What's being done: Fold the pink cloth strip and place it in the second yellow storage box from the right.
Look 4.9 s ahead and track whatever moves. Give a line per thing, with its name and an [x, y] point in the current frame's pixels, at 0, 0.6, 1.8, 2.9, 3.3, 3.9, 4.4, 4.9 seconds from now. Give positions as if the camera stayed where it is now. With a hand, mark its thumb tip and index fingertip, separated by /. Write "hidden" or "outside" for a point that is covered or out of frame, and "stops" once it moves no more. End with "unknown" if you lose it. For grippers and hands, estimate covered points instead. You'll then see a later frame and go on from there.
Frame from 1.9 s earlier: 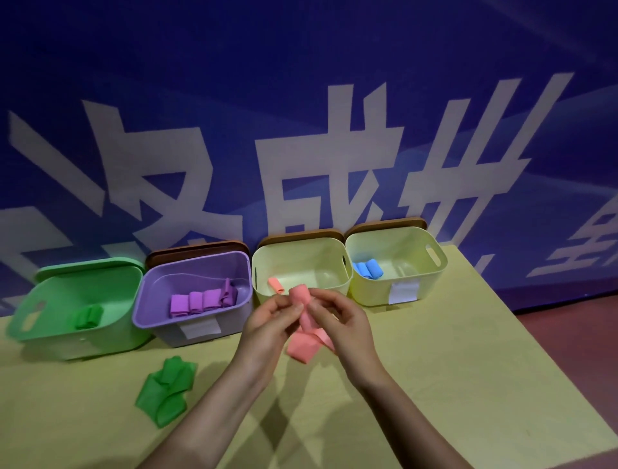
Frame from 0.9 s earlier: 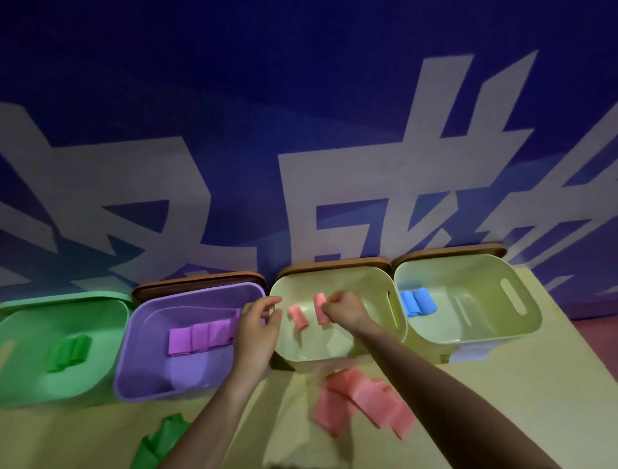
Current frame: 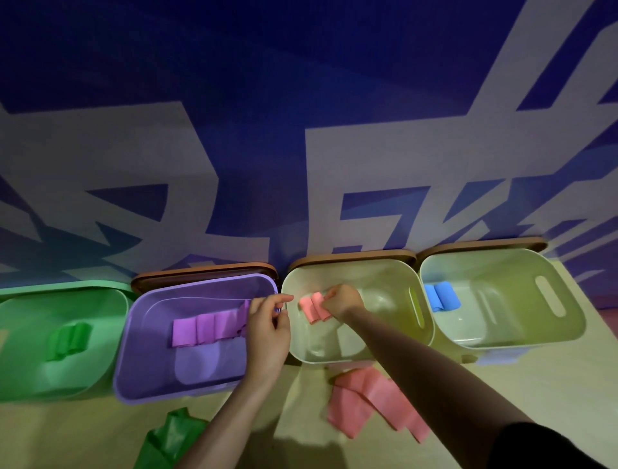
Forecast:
pink cloth strip: [373, 398] [373, 398] [373, 398] [363, 406] [402, 436] outside outside outside
left hand: [281, 309]/[293, 296] [281, 311]/[292, 299] [328, 348]/[342, 349] [352, 397]/[359, 405] [380, 418]/[386, 414] outside outside outside
right hand: [321, 296]/[324, 309] [324, 297]/[336, 314] [370, 353]/[365, 364] [375, 390]/[373, 391] [428, 436]/[405, 439] outside outside outside

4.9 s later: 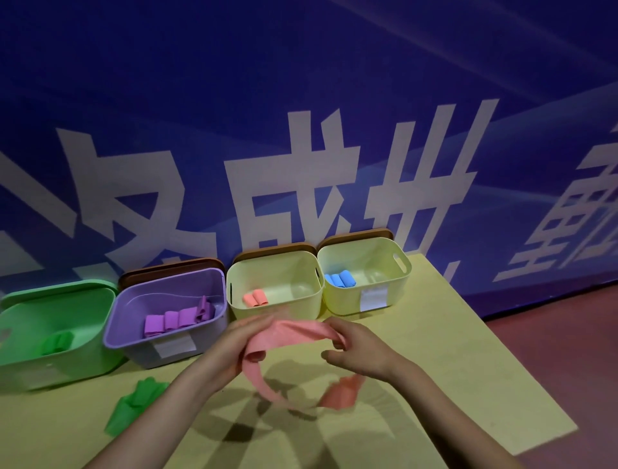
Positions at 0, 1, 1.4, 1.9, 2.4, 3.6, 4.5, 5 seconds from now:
pink cloth strip: [295, 337] [261, 314] [272, 324] [279, 333] [275, 327] [296, 312] [265, 296] [285, 343]
left hand: [277, 320]/[284, 322] [187, 288]/[181, 288] [243, 290]/[257, 288] [267, 297]/[276, 298] [274, 303]/[283, 299] [280, 264]/[284, 267] [221, 237]/[233, 231] [284, 283]/[294, 289]
right hand: [326, 353]/[319, 341] [332, 309]/[338, 324] [345, 331]/[342, 334] [283, 306]/[288, 287] [299, 308]/[295, 286] [297, 335]/[292, 340] [317, 361]/[315, 359] [296, 297]/[297, 300]

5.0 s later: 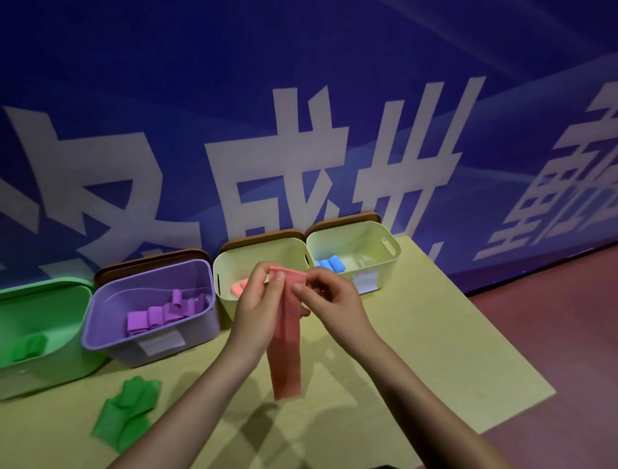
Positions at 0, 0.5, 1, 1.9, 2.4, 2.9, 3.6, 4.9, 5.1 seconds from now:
pink cloth strip: [286, 334] [291, 321] [285, 353] [270, 343] [275, 343] [295, 343] [297, 352] [300, 341] [299, 356]
left hand: [280, 272]/[289, 277] [285, 288]/[299, 282] [272, 297]/[292, 297] [262, 303]/[286, 305] [265, 299]/[283, 300] [284, 297]/[301, 304] [282, 301]/[299, 299] [293, 288]/[311, 299] [290, 291]/[309, 298]
right hand: [293, 285]/[293, 289] [295, 279]/[290, 283] [295, 298]/[279, 290] [271, 307]/[271, 308] [284, 293]/[282, 312] [301, 300]/[294, 296] [301, 301]/[294, 299] [307, 300]/[304, 300] [304, 297]/[294, 297]

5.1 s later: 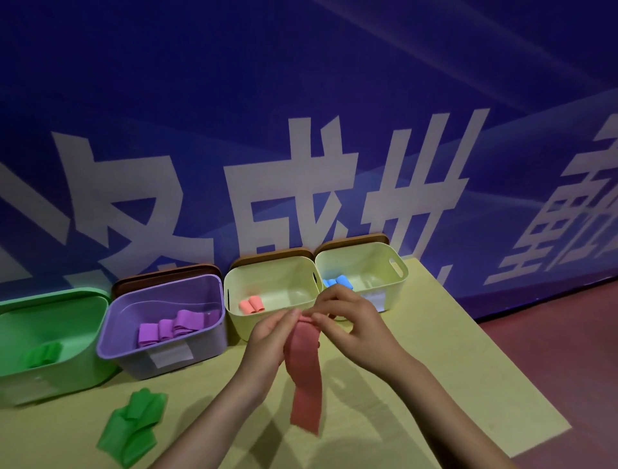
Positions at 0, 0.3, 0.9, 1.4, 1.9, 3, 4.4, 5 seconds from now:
pink cloth strip: [305, 371] [295, 344] [297, 369] [317, 363] [324, 352] [303, 348] outside outside
left hand: [299, 307]/[316, 315] [289, 298]/[303, 311] [287, 299]/[305, 310] [311, 312]/[332, 317] [321, 317]/[340, 325] [301, 316]/[309, 320] outside outside
right hand: [311, 313]/[302, 313] [301, 305]/[299, 306] [300, 308]/[296, 306] [328, 318]/[321, 307] [325, 324]/[334, 334] [310, 319]/[305, 321] outside outside

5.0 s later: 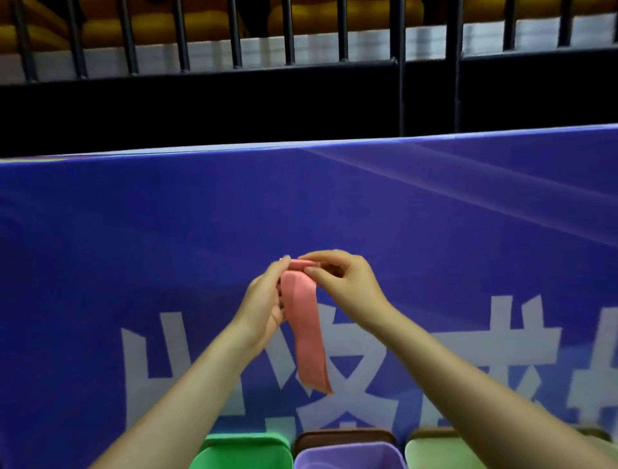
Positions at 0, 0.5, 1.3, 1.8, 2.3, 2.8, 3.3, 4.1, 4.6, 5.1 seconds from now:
pink cloth strip: [305, 322] [289, 353] [264, 400] [245, 411] [254, 423] [254, 419] [263, 421] [266, 425] [267, 428] [275, 438]
left hand: [291, 257]/[314, 266] [278, 295]/[295, 299] [254, 341]/[272, 350] [246, 369]/[256, 377] [251, 374]/[269, 381] [248, 379]/[263, 385] [261, 386]/[262, 412] [268, 387]/[275, 401] [273, 401]/[279, 400] [278, 417]/[294, 418]
right hand: [307, 267]/[298, 259] [293, 296]/[286, 294] [267, 353]/[260, 343] [253, 370]/[249, 363] [266, 379]/[257, 366] [268, 384]/[254, 371] [273, 393]/[270, 392] [278, 397]/[268, 389] [276, 417]/[273, 404] [285, 421]/[276, 413]

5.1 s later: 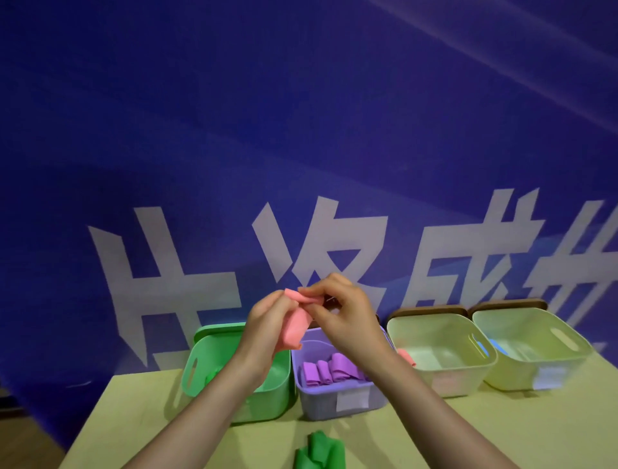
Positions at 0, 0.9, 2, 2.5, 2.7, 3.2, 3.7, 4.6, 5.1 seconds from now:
pink cloth strip: [296, 317] [415, 327] [524, 295] [534, 287] [547, 293] [544, 301] [538, 304] [551, 318] [533, 316]
left hand: [296, 300]/[317, 298] [406, 308]/[417, 324] [513, 281]/[540, 292] [524, 274]/[534, 283] [537, 279]/[543, 290] [533, 297]/[545, 310] [532, 307]/[557, 313] [543, 316]/[564, 316] [521, 315]/[527, 314]
right hand: [303, 303]/[295, 295] [421, 314]/[414, 313] [532, 291]/[520, 275] [548, 278]/[529, 271] [552, 287]/[543, 289] [545, 299]/[546, 302] [552, 305]/[539, 294] [559, 322]/[554, 318] [547, 318]/[542, 317]

